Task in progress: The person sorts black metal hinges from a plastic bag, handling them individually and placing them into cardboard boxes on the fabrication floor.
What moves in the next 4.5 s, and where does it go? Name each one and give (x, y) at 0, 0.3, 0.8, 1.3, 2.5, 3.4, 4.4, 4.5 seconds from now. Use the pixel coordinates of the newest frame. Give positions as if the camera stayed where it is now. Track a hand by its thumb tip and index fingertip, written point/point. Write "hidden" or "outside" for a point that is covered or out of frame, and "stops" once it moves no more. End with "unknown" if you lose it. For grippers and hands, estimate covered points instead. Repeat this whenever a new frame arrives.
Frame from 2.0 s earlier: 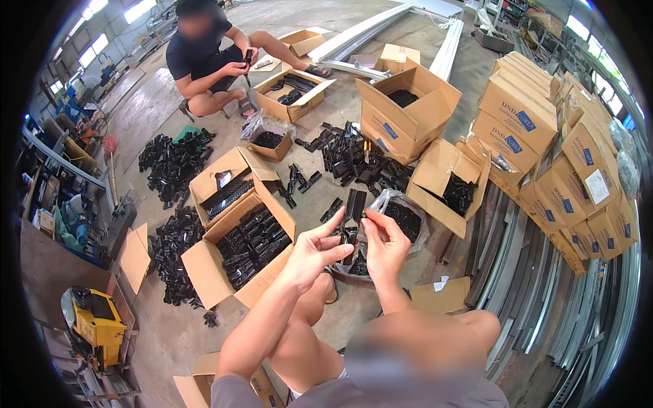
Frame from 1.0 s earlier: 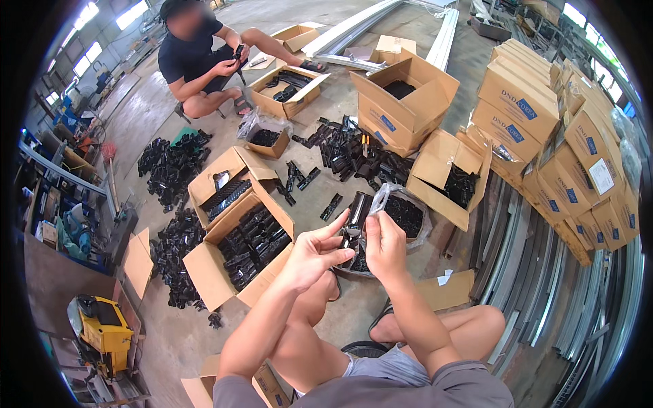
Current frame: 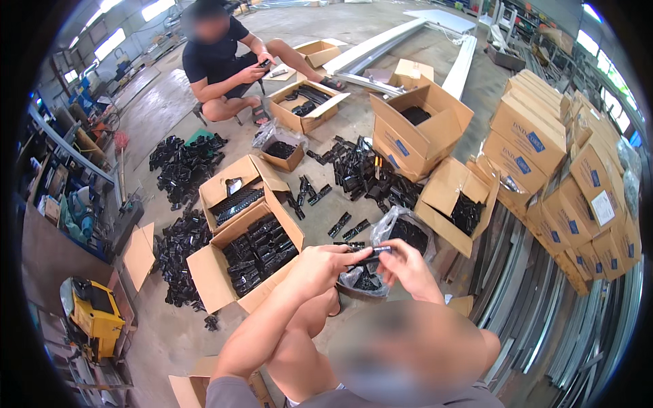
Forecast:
black metal hinge: (365, 255) (374, 254) (352, 247) (367, 266) (366, 263) (359, 265) (355, 265) (354, 264)
left hand: (344, 271)/(372, 249) (345, 259)/(371, 238) (361, 256)/(366, 246) (363, 287)/(366, 263) (363, 286)/(362, 261) (356, 285)/(357, 266) (336, 281)/(347, 255) (336, 282)/(346, 255)
right hand: (384, 252)/(380, 249) (386, 256)/(387, 254) (358, 286)/(370, 266) (377, 266)/(377, 247) (381, 260)/(379, 247) (371, 264)/(372, 249) (401, 255)/(403, 248) (399, 255)/(402, 248)

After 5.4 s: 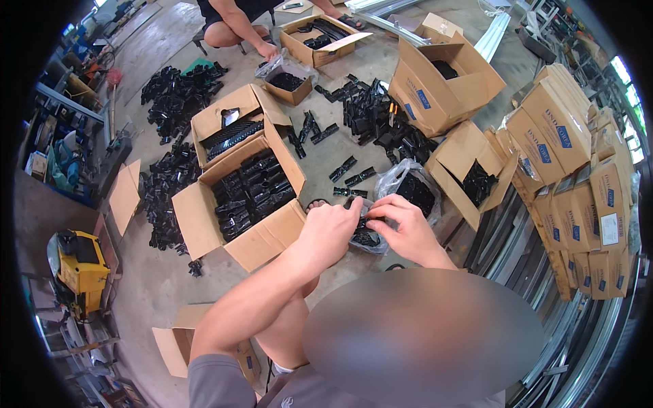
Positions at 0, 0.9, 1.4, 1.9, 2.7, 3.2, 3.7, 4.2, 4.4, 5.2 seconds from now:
black metal hinge: (362, 220) (365, 217) (368, 219) (364, 217) (365, 217) (366, 215) (370, 213) (370, 213) (372, 211) (379, 212)
left hand: (340, 231)/(351, 205) (350, 237)/(375, 197) (351, 243)/(376, 196) (352, 239)/(373, 194) (349, 241)/(373, 199) (351, 235)/(372, 193) (356, 232)/(379, 197) (362, 240)/(375, 197) (364, 238)/(375, 194) (377, 240)/(386, 190)
right hand: (373, 225)/(372, 216) (379, 217)/(381, 195) (385, 217)/(384, 199) (385, 215)/(386, 196) (384, 215)/(385, 196) (386, 213)/(387, 193) (389, 210)/(391, 190) (390, 202)/(389, 187) (391, 201)/(391, 186) (397, 199)/(395, 186)

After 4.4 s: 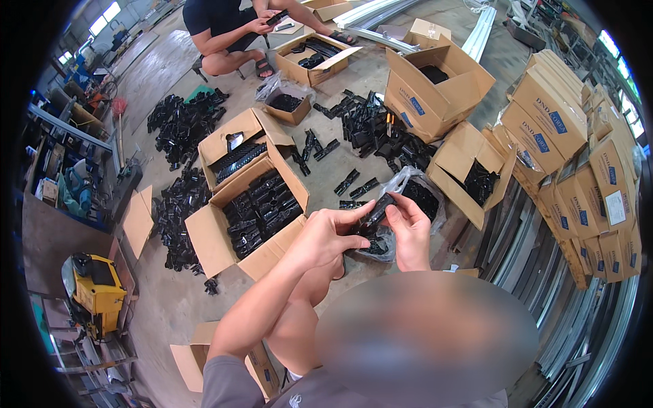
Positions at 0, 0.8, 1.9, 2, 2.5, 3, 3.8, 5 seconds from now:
black metal hinge: (371, 217) (379, 218) (369, 206) (361, 200) (344, 197) (349, 191) (364, 198) (368, 199)
left hand: (366, 244)/(373, 201) (379, 245)/(382, 197) (365, 233)/(365, 191) (360, 223)/(355, 182) (345, 218)/(339, 171) (348, 214)/(340, 172) (362, 226)/(357, 178) (366, 230)/(364, 181)
right hand: (389, 206)/(388, 193) (395, 204)/(392, 192) (398, 189)/(388, 183) (398, 192)/(388, 193) (375, 247)/(376, 244) (379, 227)/(381, 221) (379, 201)/(383, 192) (386, 205)/(383, 211)

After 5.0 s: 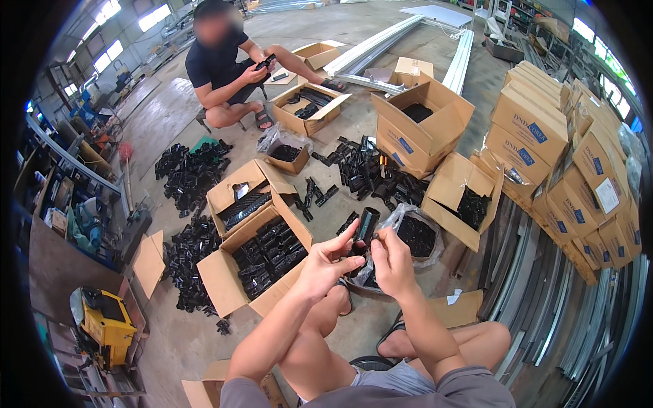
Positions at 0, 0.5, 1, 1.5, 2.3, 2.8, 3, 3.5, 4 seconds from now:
black metal hinge: (362, 236) (367, 237) (384, 233) (290, 236) (253, 272) hidden hidden hidden hidden
left hand: (363, 263)/(358, 221) (367, 264)/(364, 222) (381, 263)/(379, 222) (291, 256)/(288, 230) (244, 284)/(253, 271) (268, 258)/(271, 254) (303, 316)/(313, 310) (283, 335)/(299, 328) (278, 318)/(279, 325)
right hand: (378, 239)/(376, 244) (381, 234)/(380, 241) (397, 231)/(390, 237) (399, 260)/(393, 278) (385, 319)/(390, 320) (385, 336)/(386, 333) (389, 344)/(390, 340) (378, 353)/(380, 349) (407, 320)/(404, 321)

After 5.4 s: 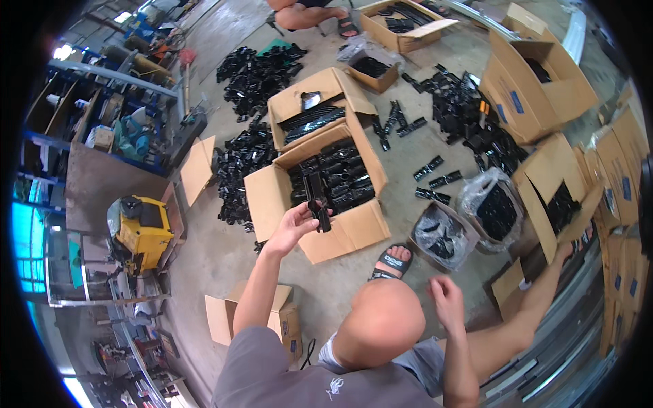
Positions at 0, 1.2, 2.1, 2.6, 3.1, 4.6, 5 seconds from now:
black metal hinge: (316, 201) (423, 242) (429, 244) (415, 242) (399, 238) hidden hidden
left hand: (321, 224)/(325, 205) (411, 263)/(415, 218) (418, 267)/(422, 221) (406, 260)/(412, 218) (392, 254)/(397, 214) (332, 199)/(331, 193) (431, 190)/(433, 178)
right hand: (433, 282)/(430, 281) (448, 241)/(446, 220) (452, 244)/(452, 239) (437, 237)/(440, 233) (417, 235)/(422, 234) (478, 249)/(478, 249) (465, 237)/(463, 240)

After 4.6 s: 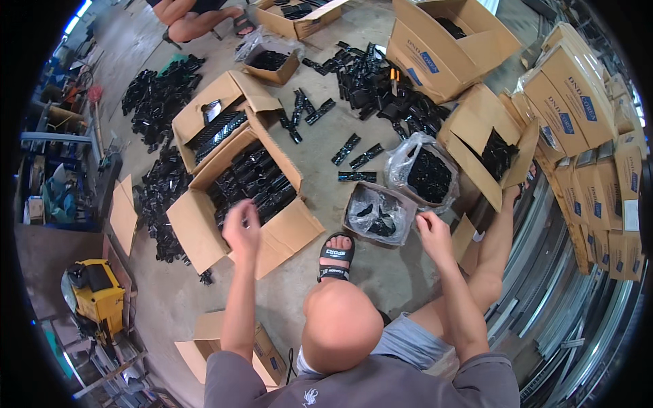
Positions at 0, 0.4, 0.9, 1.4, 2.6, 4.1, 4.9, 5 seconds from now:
black metal hinge half: (366, 156) (366, 156) (369, 169) (355, 152) (433, 210) (454, 233) (448, 237) (449, 238)
black metal hinge half: (357, 176) (357, 176) (363, 177) (352, 164) (449, 227) (449, 233) (444, 238) (445, 238)
left hand: (252, 207)/(249, 202) (354, 171)/(353, 158) (358, 185)/(356, 171) (360, 160)/(347, 150) (448, 185)/(446, 187) (439, 258)/(445, 223) stops
right hand: (418, 218)/(419, 218) (401, 210)/(400, 213) (358, 272)/(357, 269) (386, 239)/(385, 233) (477, 218)/(452, 200) (474, 217)/(467, 204) (469, 216)/(460, 208) (468, 216)/(459, 208)

